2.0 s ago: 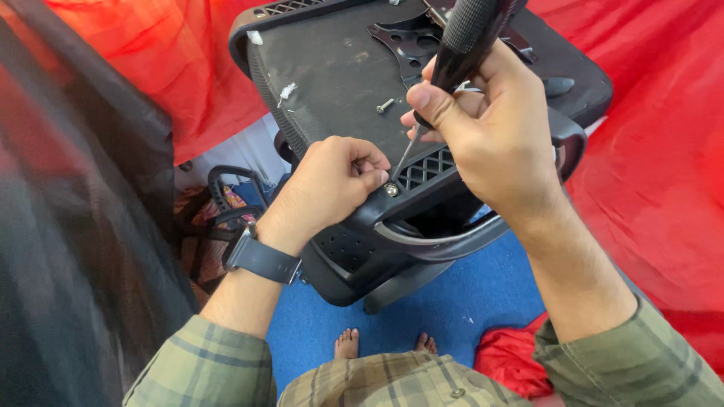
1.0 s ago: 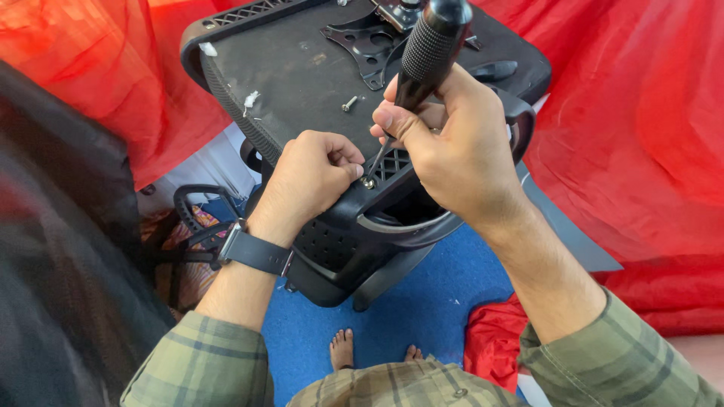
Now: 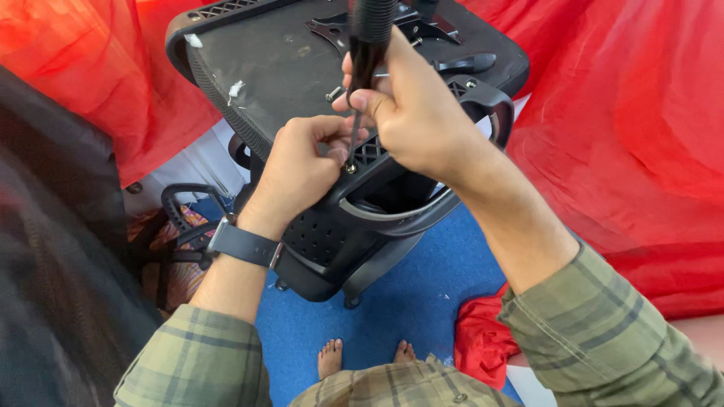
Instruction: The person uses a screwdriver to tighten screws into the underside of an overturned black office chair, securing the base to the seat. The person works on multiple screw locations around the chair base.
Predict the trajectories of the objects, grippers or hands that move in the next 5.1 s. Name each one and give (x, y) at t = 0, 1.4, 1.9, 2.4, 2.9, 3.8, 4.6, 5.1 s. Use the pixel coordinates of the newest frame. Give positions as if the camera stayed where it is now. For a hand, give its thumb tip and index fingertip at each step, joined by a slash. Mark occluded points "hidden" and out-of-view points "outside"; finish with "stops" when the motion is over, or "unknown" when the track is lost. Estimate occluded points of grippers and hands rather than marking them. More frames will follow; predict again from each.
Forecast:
screwdriver with ribbed black handle: (365, 59) (375, 53) (383, 62) (372, 67) (392, 53) (379, 74) (398, 56) (400, 51)
silver screw: (351, 168) (350, 169) (354, 171) (358, 175) (359, 164) (367, 165) (367, 169) (363, 171)
left hand: (343, 141)/(359, 128) (368, 158)/(359, 148) (371, 166)/(355, 154) (374, 167)/(351, 159) (372, 150)/(374, 142) (378, 157)/(363, 154) (378, 159)/(361, 153) (378, 167)/(370, 149)
right hand: (358, 93)/(340, 40) (344, 90)/(354, 77) (361, 100)/(366, 58) (348, 106)/(358, 92) (369, 76)/(374, 64) (366, 107)/(346, 86) (368, 86)/(374, 74) (384, 85)/(380, 54)

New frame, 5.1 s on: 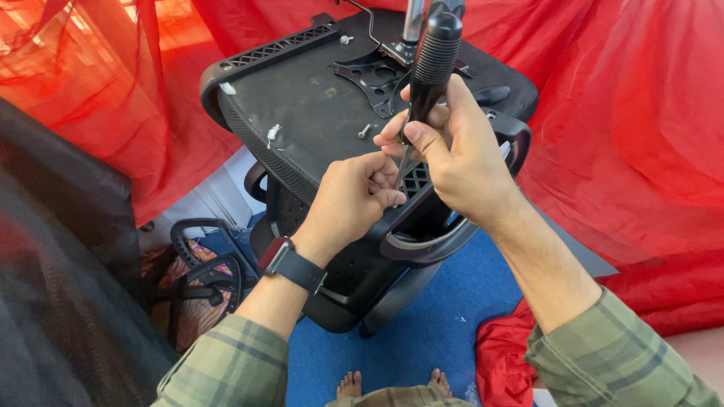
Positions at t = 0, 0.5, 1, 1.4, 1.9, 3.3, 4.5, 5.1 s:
screwdriver with ribbed black handle: (425, 93) (424, 90) (447, 93) (449, 101) (431, 108) (425, 101) (418, 113) (418, 112)
left hand: (404, 198)/(396, 181) (376, 191)/(336, 206) (387, 191)/(393, 215) (385, 195)/(388, 215) (384, 201)/(377, 215) (371, 197)/(372, 206) (372, 198)/(372, 205) (375, 195)/(375, 222)
right hand: (411, 124)/(406, 96) (404, 125)/(432, 44) (424, 71)/(457, 66) (433, 85)/(463, 33) (407, 89)/(430, 56) (402, 73)/(426, 46) (405, 117)/(390, 86) (414, 118)/(407, 86)

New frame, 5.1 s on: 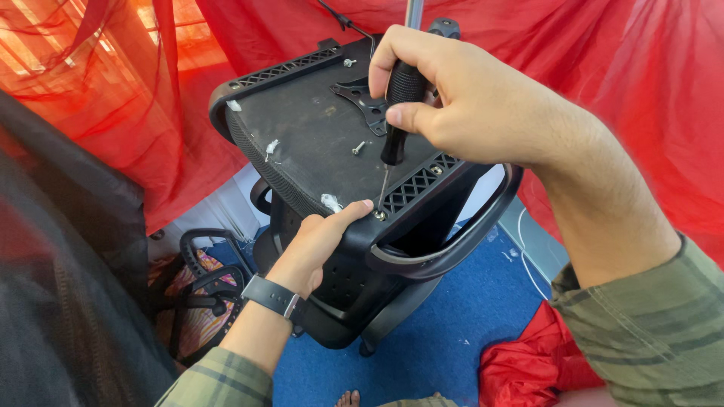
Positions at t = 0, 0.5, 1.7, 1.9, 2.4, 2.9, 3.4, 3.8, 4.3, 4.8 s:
screwdriver with ribbed black handle: (400, 120) (408, 112) (397, 111) (400, 109) (413, 108) (405, 119) (411, 120) (417, 117) (402, 123) (396, 124)
left hand: (366, 201)/(368, 228) (390, 199)/(387, 174) (398, 192)/(390, 183) (402, 195)/(385, 191) (373, 211)/(328, 214) (366, 210)/(369, 240) (365, 214)/(361, 236) (364, 209)/(363, 235) (363, 208)/(362, 231) (360, 205)/(362, 227)
right hand: (397, 126)/(390, 96) (374, 108)/(397, 60) (384, 125)/(396, 96) (398, 121)/(400, 84) (393, 127)/(422, 24) (376, 96)/(416, 65) (386, 103)/(408, 76) (403, 87)/(445, 88) (370, 106)/(412, 55) (390, 127)/(388, 95)

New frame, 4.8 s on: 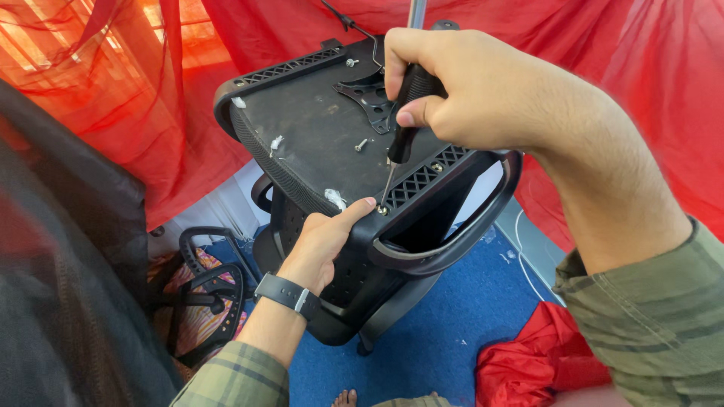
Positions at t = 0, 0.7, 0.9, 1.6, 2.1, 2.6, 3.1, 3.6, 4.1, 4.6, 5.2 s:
screwdriver with ribbed black handle: (409, 119) (406, 120) (414, 118) (414, 125) (408, 127) (395, 118) (381, 119) (377, 113) (379, 116) (385, 104) (374, 97)
silver screw: (381, 209) (375, 210) (377, 210) (376, 210) (379, 210) (373, 209) (370, 212) (370, 210) (372, 207) (374, 207) (368, 202)
left hand: (369, 201)/(370, 223) (363, 201)/(364, 221) (365, 200)/(365, 220) (362, 201)/(363, 221) (364, 202)/(365, 221) (363, 201)/(363, 217) (364, 201)/(366, 222) (363, 199)/(364, 218) (365, 199)/(363, 218) (363, 198)/(364, 218) (355, 193)/(358, 212)
right hand: (404, 122)/(403, 90) (391, 120)/(411, 90) (406, 128)/(406, 92) (414, 136)/(407, 106) (404, 122)/(399, 92) (371, 119)/(383, 69) (360, 124)/(353, 73) (375, 108)/(359, 59) (350, 113)/(364, 51) (348, 93)/(366, 68) (350, 117)/(355, 87)

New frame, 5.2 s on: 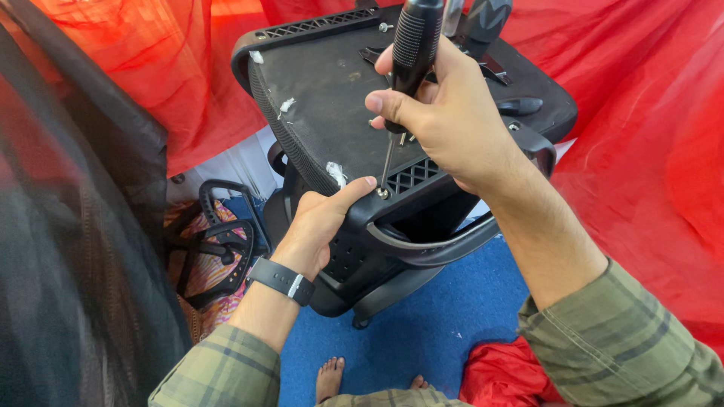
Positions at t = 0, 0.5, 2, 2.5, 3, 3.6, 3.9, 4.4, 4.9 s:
silver screw: (382, 193) (381, 193) (387, 194) (379, 191) (367, 184) stops
right hand: (377, 100)/(388, 68) (373, 115)/(385, 82) (395, 120)/(410, 79) (373, 119)/(391, 94) (377, 113)/(390, 98) (371, 90)/(398, 87) (371, 115)/(384, 87) (375, 104)/(388, 95) (381, 98)/(391, 86)

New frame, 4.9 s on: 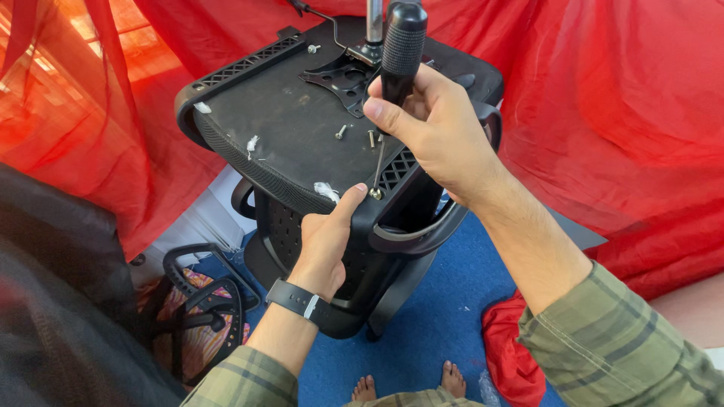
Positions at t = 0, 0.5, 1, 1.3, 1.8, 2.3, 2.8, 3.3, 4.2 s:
screwdriver with ribbed black handle: (396, 86) (373, 96) (375, 89) (364, 95) (394, 88) (376, 90) (324, 104) (312, 109) (314, 97)
silver screw: (376, 193) (379, 194) (382, 195) (382, 194) (380, 194) (380, 196) (366, 197) (362, 199) hidden
left hand: (360, 188)/(366, 206) (362, 188)/(361, 193) (364, 192)/(369, 206) (364, 191)/(371, 206) (360, 191)/(360, 197) (360, 194)/(363, 199) (337, 202)/(341, 204) (330, 204)/(332, 205) (335, 199)/(338, 207)
right hand: (366, 107)/(371, 92) (355, 125)/(356, 100) (364, 113)/(357, 89) (357, 127)/(361, 97) (356, 114)/(370, 101) (357, 110)/(364, 92) (324, 142)/(320, 94) (300, 147)/(314, 114) (319, 127)/(310, 82)

